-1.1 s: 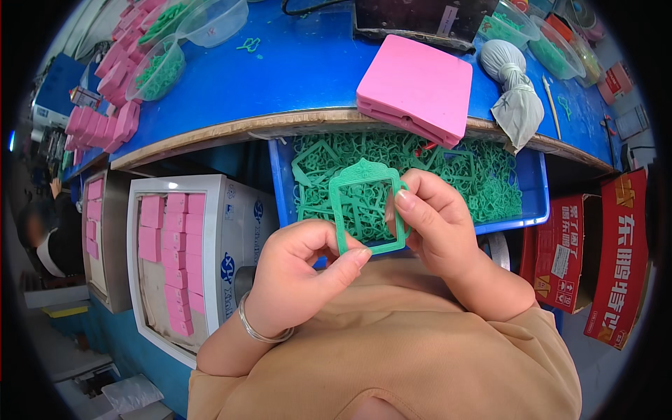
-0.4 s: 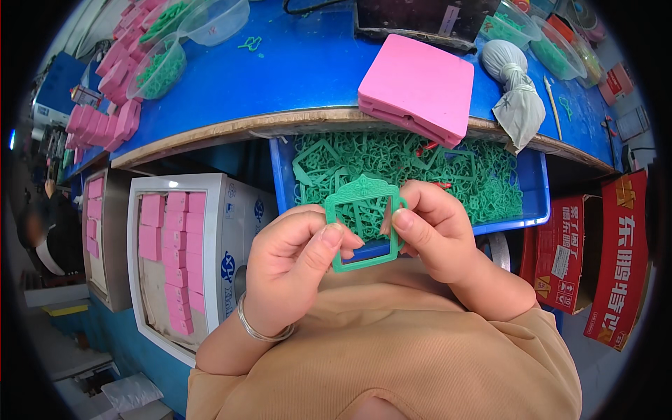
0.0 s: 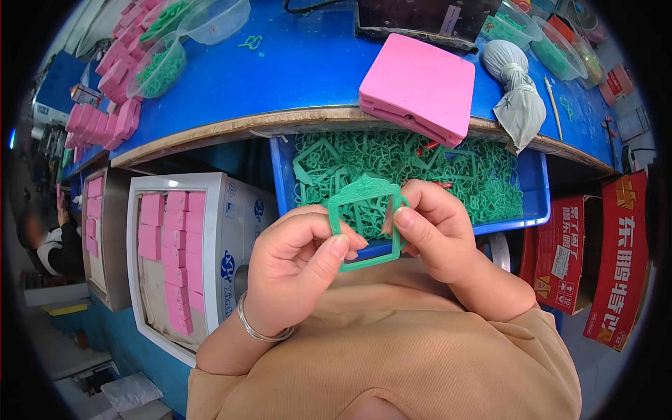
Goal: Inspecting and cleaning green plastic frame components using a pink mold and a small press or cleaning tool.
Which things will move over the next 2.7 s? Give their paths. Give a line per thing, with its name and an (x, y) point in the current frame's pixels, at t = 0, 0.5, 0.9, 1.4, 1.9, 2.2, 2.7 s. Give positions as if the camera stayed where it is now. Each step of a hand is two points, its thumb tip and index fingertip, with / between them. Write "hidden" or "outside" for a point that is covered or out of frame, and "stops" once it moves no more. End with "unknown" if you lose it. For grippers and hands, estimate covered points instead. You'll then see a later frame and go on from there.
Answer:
green plastic frame: (365, 224) (362, 234) (365, 228) (369, 230) (372, 245) stops
left hand: (341, 233)/(355, 246) (323, 229)/(351, 239) (334, 235)/(357, 224) (323, 224)/(347, 230) (338, 237)/(354, 239) stops
right hand: (401, 215)/(395, 228) (391, 228)/(390, 237) (399, 217)/(396, 231) (396, 225)/(399, 222) (368, 232)/(363, 197) (369, 230)/(368, 201) (371, 234)/(366, 202)

